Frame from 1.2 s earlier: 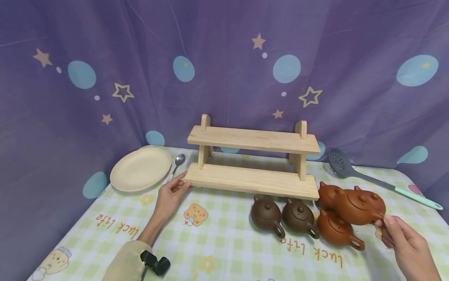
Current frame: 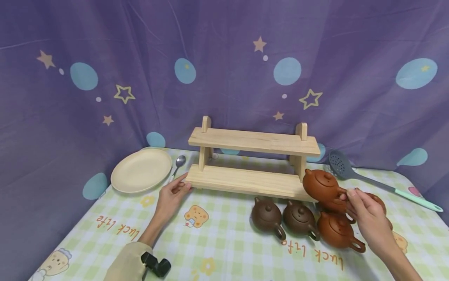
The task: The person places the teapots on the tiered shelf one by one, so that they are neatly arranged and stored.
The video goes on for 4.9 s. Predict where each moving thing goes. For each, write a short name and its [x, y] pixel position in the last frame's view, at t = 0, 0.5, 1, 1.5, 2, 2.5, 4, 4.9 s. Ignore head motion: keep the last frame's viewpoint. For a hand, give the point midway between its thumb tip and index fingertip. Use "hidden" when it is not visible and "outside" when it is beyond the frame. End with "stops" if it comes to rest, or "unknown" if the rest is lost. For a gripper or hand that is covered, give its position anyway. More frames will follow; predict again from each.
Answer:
reddish-brown clay teapot: [321, 186] [309, 178] [299, 171] [291, 165] [279, 160] [266, 154] [242, 140] [232, 134]
right hand: [339, 195] [326, 186] [315, 179] [305, 173] [293, 165] [281, 159] [252, 146] [240, 139]

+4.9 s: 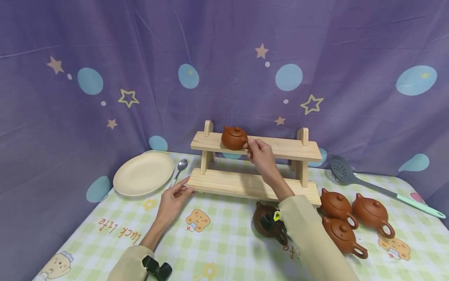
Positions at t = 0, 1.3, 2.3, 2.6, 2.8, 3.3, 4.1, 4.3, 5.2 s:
right hand: [242, 143] [245, 140] [275, 160] [288, 170] [298, 175] [325, 192] [356, 221] [360, 228] [357, 244]

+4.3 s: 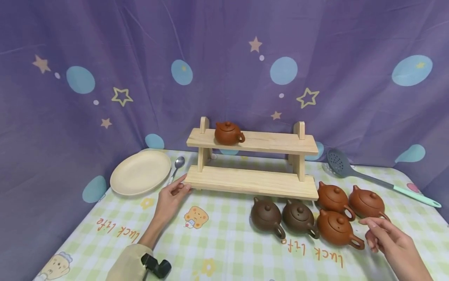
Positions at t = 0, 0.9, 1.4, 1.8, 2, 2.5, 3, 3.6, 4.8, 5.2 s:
reddish-brown clay teapot: [336, 228] [336, 228] [336, 228] [336, 228] [335, 228] [336, 228] [336, 227] [334, 218] [313, 193] [304, 184]
right hand: [357, 221] [354, 237] [351, 240] [349, 240] [349, 240] [350, 240] [354, 239] [355, 232] [332, 202] [322, 193]

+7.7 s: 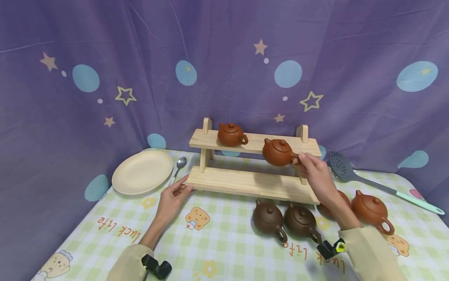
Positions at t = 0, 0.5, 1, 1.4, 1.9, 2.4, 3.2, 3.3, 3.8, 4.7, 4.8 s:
reddish-brown clay teapot: [278, 152] [274, 146] [268, 142] [265, 140] [262, 138] stops
right hand: [291, 159] [286, 152] [279, 147] [275, 145] [272, 143] [269, 141] [275, 141] [277, 142] [288, 155] [309, 188] [311, 191]

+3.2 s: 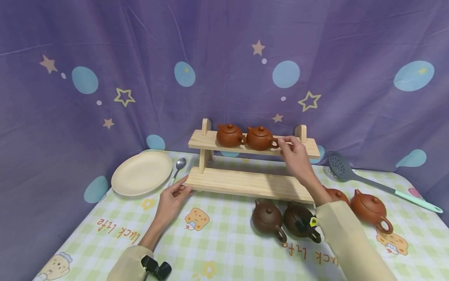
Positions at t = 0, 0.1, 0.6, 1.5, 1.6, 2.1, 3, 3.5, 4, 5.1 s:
right hand: [273, 140] [275, 142] [286, 154] [308, 187] [310, 191] [315, 207] [314, 227] [312, 231] [308, 233] [312, 234]

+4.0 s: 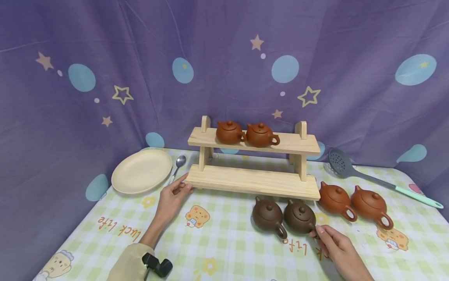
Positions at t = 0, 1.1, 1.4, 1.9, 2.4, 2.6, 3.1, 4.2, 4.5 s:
dark brown clay teapot: [300, 216] [301, 216] [302, 217] [301, 215] [302, 209] [302, 208] [303, 195] [302, 173] [301, 167]
right hand: [309, 230] [312, 230] [315, 229] [315, 226] [317, 220] [316, 218] [318, 206] [318, 184] [316, 179]

